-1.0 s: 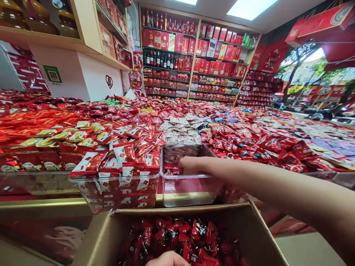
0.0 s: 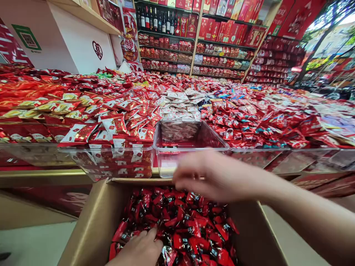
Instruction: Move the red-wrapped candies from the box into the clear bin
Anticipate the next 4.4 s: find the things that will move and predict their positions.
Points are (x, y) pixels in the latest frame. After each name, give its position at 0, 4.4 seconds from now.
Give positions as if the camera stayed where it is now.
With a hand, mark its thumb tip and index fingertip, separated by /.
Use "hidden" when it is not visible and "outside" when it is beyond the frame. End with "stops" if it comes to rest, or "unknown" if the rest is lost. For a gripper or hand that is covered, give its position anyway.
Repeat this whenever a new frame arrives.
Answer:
left hand: outside/(164, 247) (151, 251)/(157, 246)
right hand: (180, 179)/(173, 185) (182, 148)/(181, 150)

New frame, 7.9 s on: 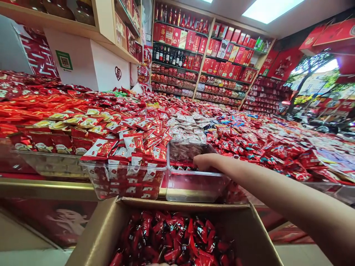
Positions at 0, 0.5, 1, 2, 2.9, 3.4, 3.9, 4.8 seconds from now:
red-wrapped candies: (191, 167) (197, 172) stops
red and black wrapped candies: hidden hidden hidden outside outside (198, 264) (188, 251) (220, 144)
right hand: (201, 172)/(200, 174) (199, 229)/(186, 222) outside/(191, 262) outside/(194, 259) outside (195, 250)/(190, 254) (196, 249)/(184, 247) (222, 140)/(217, 142)

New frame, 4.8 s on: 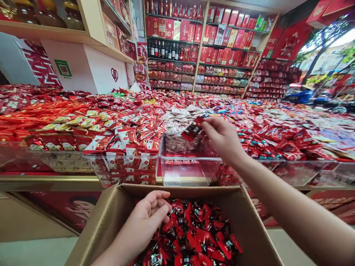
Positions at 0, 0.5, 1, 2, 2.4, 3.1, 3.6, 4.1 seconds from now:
red and black wrapped candies: (194, 129) (170, 168) (169, 169) (169, 173) stops
red and black wrapped candies: hidden hidden hidden hidden (168, 216) (174, 203) (169, 207) (192, 154)
left hand: (168, 204)/(170, 196) (173, 218)/(176, 218) (172, 228)/(179, 225) (155, 220)/(166, 222) (163, 214)/(167, 213) (173, 209)/(180, 200) (173, 212)/(172, 193) (164, 197)/(167, 196)
right hand: (202, 127)/(199, 129) (173, 166)/(172, 164) (170, 171)/(171, 170) (177, 148)/(173, 151) (173, 238)/(172, 229) (185, 202)/(187, 201) (178, 208)/(180, 204) (203, 163)/(206, 163)

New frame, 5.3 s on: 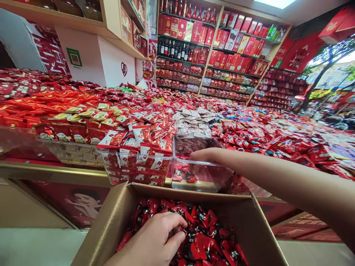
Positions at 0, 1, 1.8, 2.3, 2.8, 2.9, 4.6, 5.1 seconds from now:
red and black wrapped candies: hidden hidden hidden (195, 227) (193, 220) (193, 222) (202, 147) (197, 171)
left hand: (184, 234)/(190, 233) (168, 249)/(175, 240) unknown
right hand: (194, 179)/(192, 175) (190, 159)/(188, 159) (191, 245)/(188, 244) (194, 246)/(193, 242) (202, 227)/(197, 241) (201, 228)/(197, 243) (207, 157)/(209, 155) (202, 180)/(204, 176)

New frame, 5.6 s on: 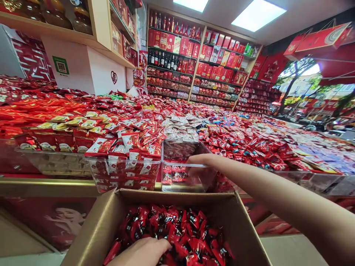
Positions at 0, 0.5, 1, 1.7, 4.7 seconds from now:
red and black wrapped candies: hidden hidden (165, 213) (173, 210) (199, 178)
left hand: outside/(171, 256) outside (163, 212)/(164, 203) (177, 214)/(171, 194) (167, 247)/(176, 237)
right hand: (190, 177)/(191, 175) (177, 223)/(174, 226) (167, 222)/(168, 224) (183, 202)/(182, 206) outside

